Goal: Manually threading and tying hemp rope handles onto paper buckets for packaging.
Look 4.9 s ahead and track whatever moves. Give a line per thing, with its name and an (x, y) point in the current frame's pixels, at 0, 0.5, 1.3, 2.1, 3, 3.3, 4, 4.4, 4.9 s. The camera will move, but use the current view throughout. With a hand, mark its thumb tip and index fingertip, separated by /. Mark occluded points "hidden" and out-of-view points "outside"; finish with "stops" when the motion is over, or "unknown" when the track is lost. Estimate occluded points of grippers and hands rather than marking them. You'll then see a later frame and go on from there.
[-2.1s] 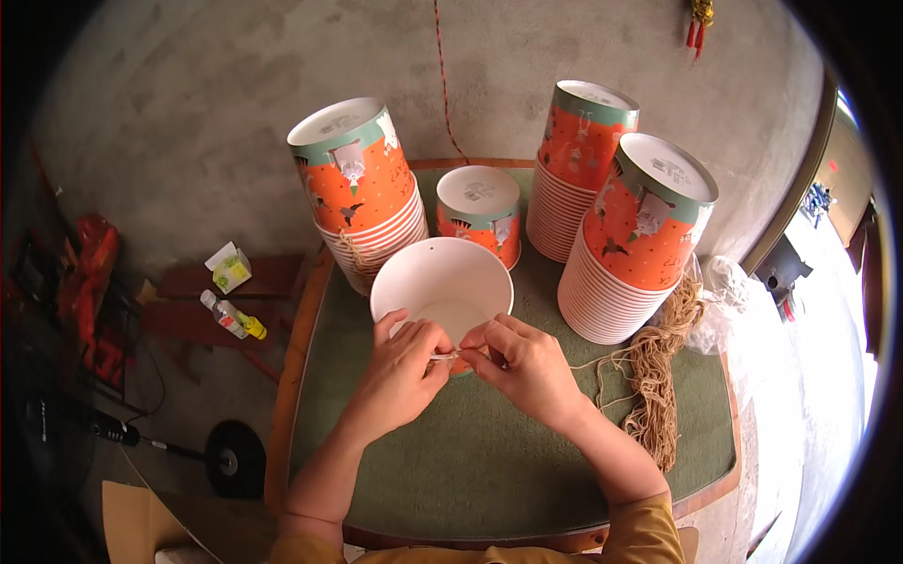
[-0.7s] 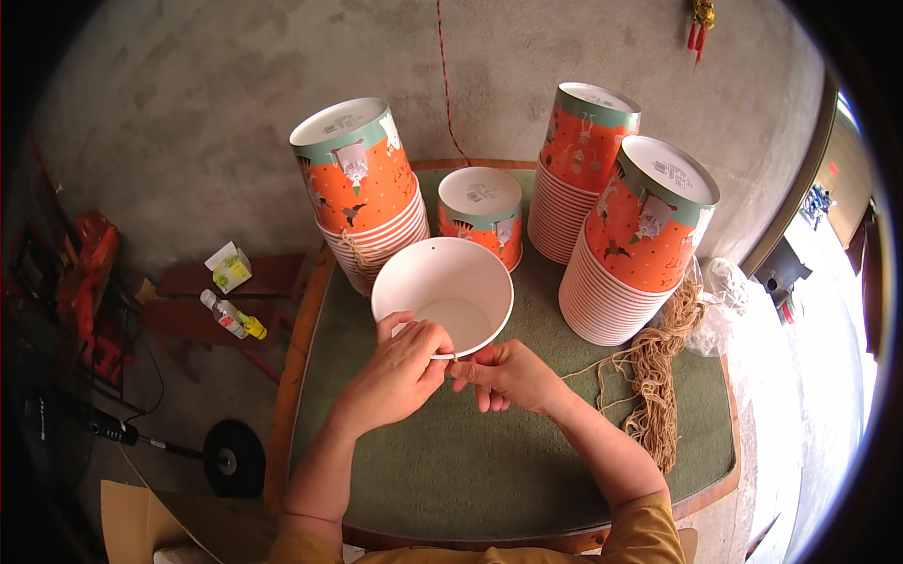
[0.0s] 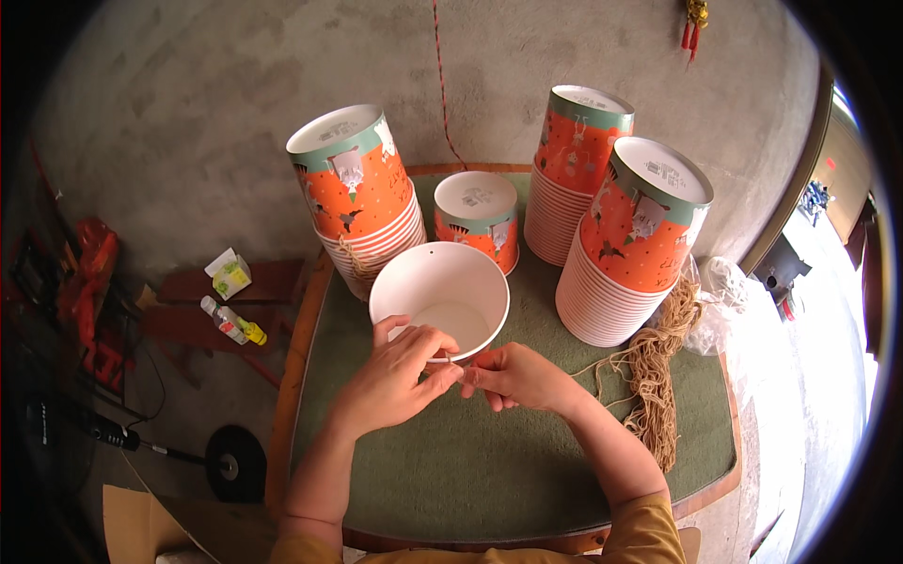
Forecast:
orange printed paper bucket: (439, 303) (442, 305) (438, 330) stops
piece of hemp twine: (456, 367) (477, 354) (445, 331) (470, 358) (480, 377) (469, 372) (461, 371) (459, 364) (467, 356)
left hand: (448, 371)/(448, 356) (417, 356)/(427, 350) (366, 310)/(375, 315) (474, 376)/(480, 337) (471, 391)/(475, 400) (457, 381)/(449, 387) (457, 368)/(444, 375) (453, 361)/(439, 371) (469, 369)/(451, 366)
right hand: (460, 372)/(466, 394) (495, 351)/(504, 370) (500, 340)/(496, 348) (490, 363)/(485, 386) (516, 296)/(509, 322) (524, 295)/(526, 304) (478, 374)/(479, 367) (468, 375)/(462, 368) (494, 334)/(496, 338)

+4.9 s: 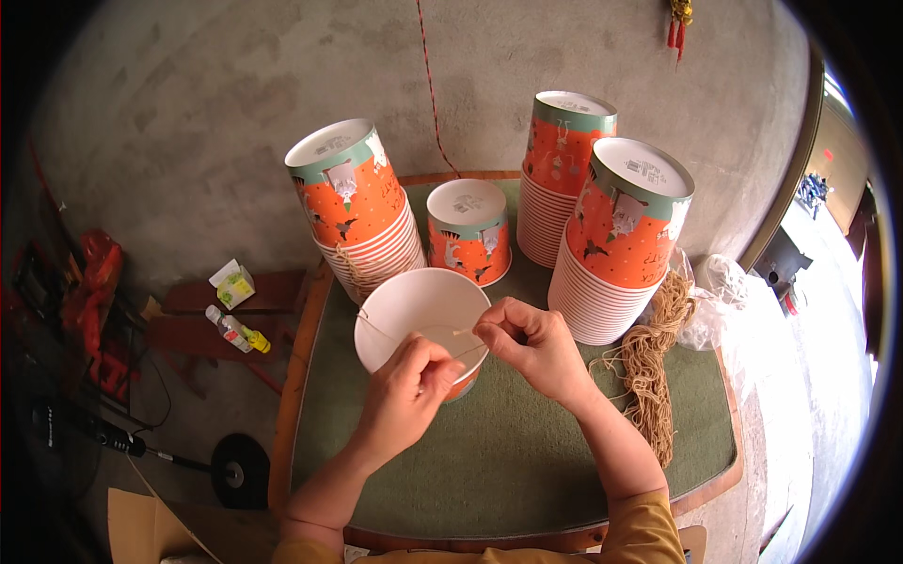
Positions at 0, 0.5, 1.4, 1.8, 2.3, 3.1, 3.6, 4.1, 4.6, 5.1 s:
orange printed paper bucket: (423, 333) (413, 334) (410, 338) (411, 338) (413, 337) (399, 330) (411, 346) (397, 350) (409, 354) (408, 354)
piece of hemp twine: (459, 354) (461, 307) (448, 346) (449, 347) (451, 349) (434, 333) (419, 353) (415, 404) (429, 399) (423, 394)
left hand: (460, 366)/(442, 363) (423, 359)/(421, 345) (421, 362)/(428, 330) (426, 366)/(432, 333) (432, 368)/(436, 334) (435, 365)/(438, 361) (461, 386)/(459, 383) (430, 380)/(432, 376) (460, 380)/(460, 374) (455, 374)/(457, 370)
right hand: (483, 332)/(487, 336) (496, 314)/(496, 311) (472, 356)/(476, 351) (465, 357)/(476, 352) (461, 356)/(472, 352) (460, 364)/(465, 356) (479, 356)/(496, 387) (459, 374)/(463, 385) (465, 373)/(473, 390) (468, 384)/(473, 386)

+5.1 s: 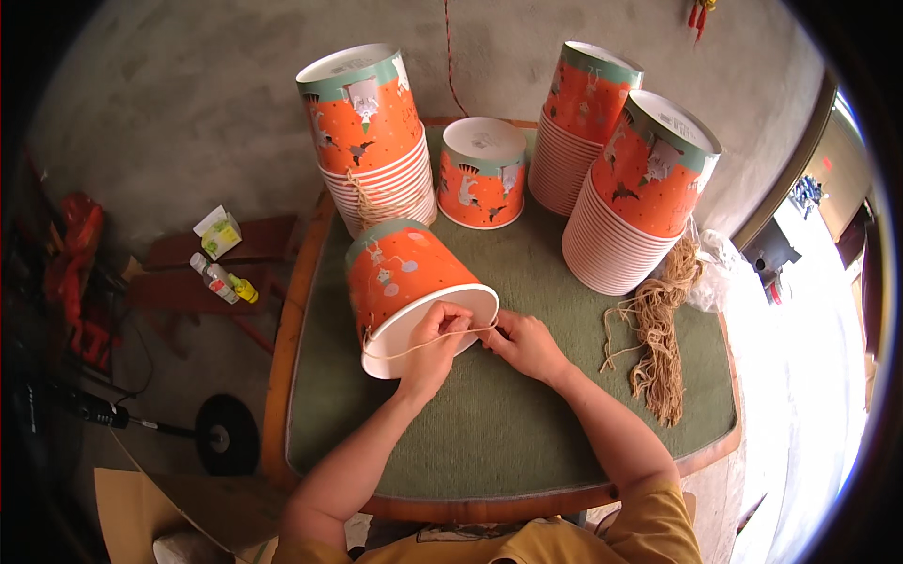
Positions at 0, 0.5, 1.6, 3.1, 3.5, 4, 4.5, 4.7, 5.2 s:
orange printed paper bucket: (418, 296) (416, 299) (435, 285) (450, 280) stops
piece of hemp twine: (430, 341) (426, 346) (438, 288) (427, 326) (422, 326) (426, 324) (422, 333) stops
left hand: (466, 320)/(468, 316) (464, 317)/(466, 318) (488, 329)/(482, 314) (495, 318)/(491, 314) (493, 321)/(491, 314) (495, 321)/(494, 319) stops
right hand: (480, 330)/(483, 334) (487, 344)/(497, 337) (425, 287)/(420, 277) (502, 315)/(509, 309) (495, 315)/(499, 308) (495, 312)/(494, 309) (515, 334)/(516, 315) (512, 333)/(519, 321) (508, 336)/(510, 326)

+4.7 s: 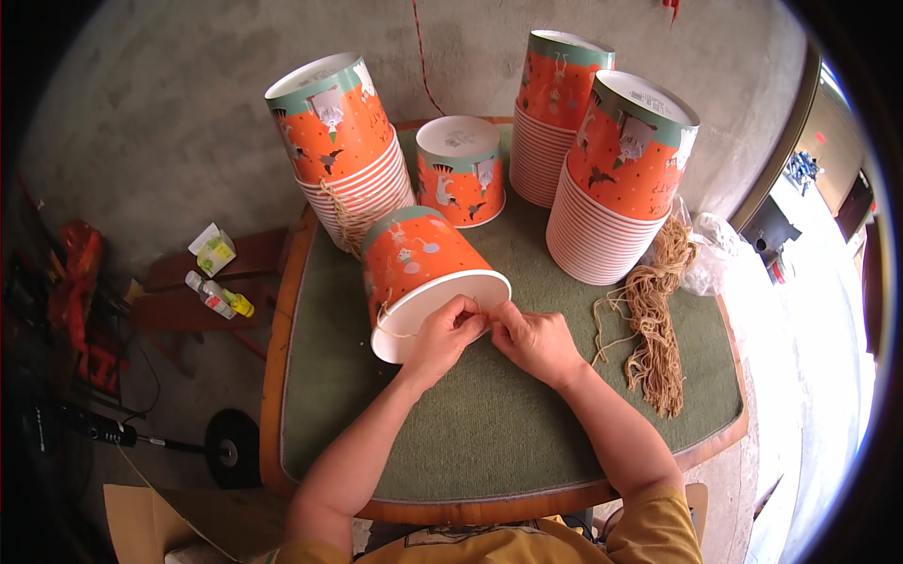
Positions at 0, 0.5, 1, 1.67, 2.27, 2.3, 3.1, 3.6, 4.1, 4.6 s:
left hand: (482, 316)/(484, 317) (479, 318)/(484, 316) (481, 325)/(483, 317) (478, 321)/(471, 315) (477, 321)/(468, 316) (477, 321)/(468, 316) (476, 316)/(471, 318) (464, 312)/(459, 311) (461, 310)/(458, 309) (466, 302)/(466, 309)
right hand: (498, 329)/(505, 317) (494, 333)/(496, 323) (495, 332)/(497, 322) (497, 328)/(495, 313) (491, 326)/(490, 313) (491, 326)/(491, 314) (488, 332)/(496, 321) (489, 341)/(500, 330) (490, 347)/(499, 339) (495, 345)/(499, 336)

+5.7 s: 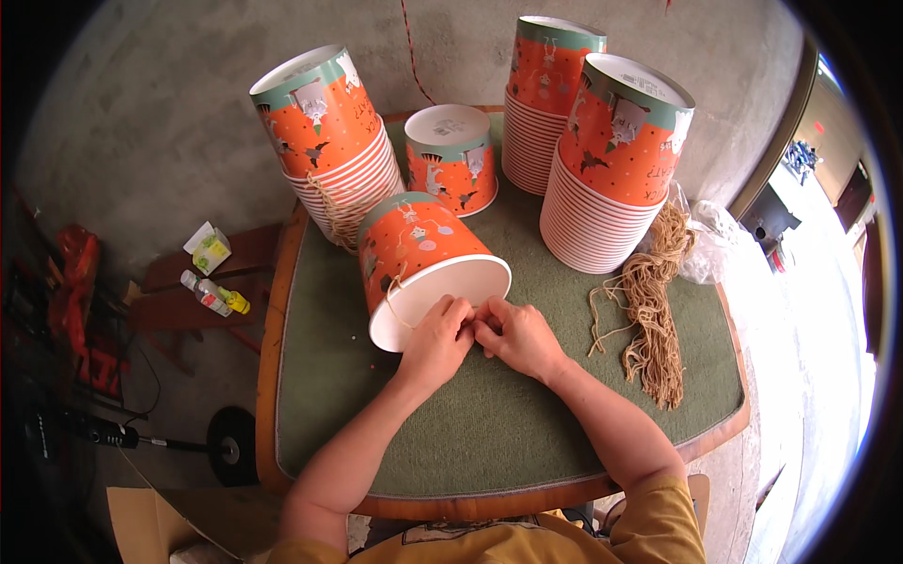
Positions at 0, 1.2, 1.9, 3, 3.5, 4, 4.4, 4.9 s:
orange printed paper bucket: (429, 269) (414, 274) (411, 273) (411, 273) (416, 271) (419, 269) (419, 270) (410, 274)
piece of hemp twine: (405, 323) (382, 325) (386, 311) (396, 304) (402, 305) (415, 295) (408, 294) (407, 304)
left hand: (470, 327)/(466, 318) (447, 333)/(443, 327) (446, 328)/(443, 324) (447, 324)/(440, 315) (447, 326)/(446, 316) (448, 326)/(449, 319) (447, 330)/(446, 318) (444, 323)/(437, 319)
right hand: (478, 327)/(484, 326) (463, 345)/(463, 319) (466, 338)/(468, 330) (461, 330)/(466, 323) (461, 329)/(467, 321) stops

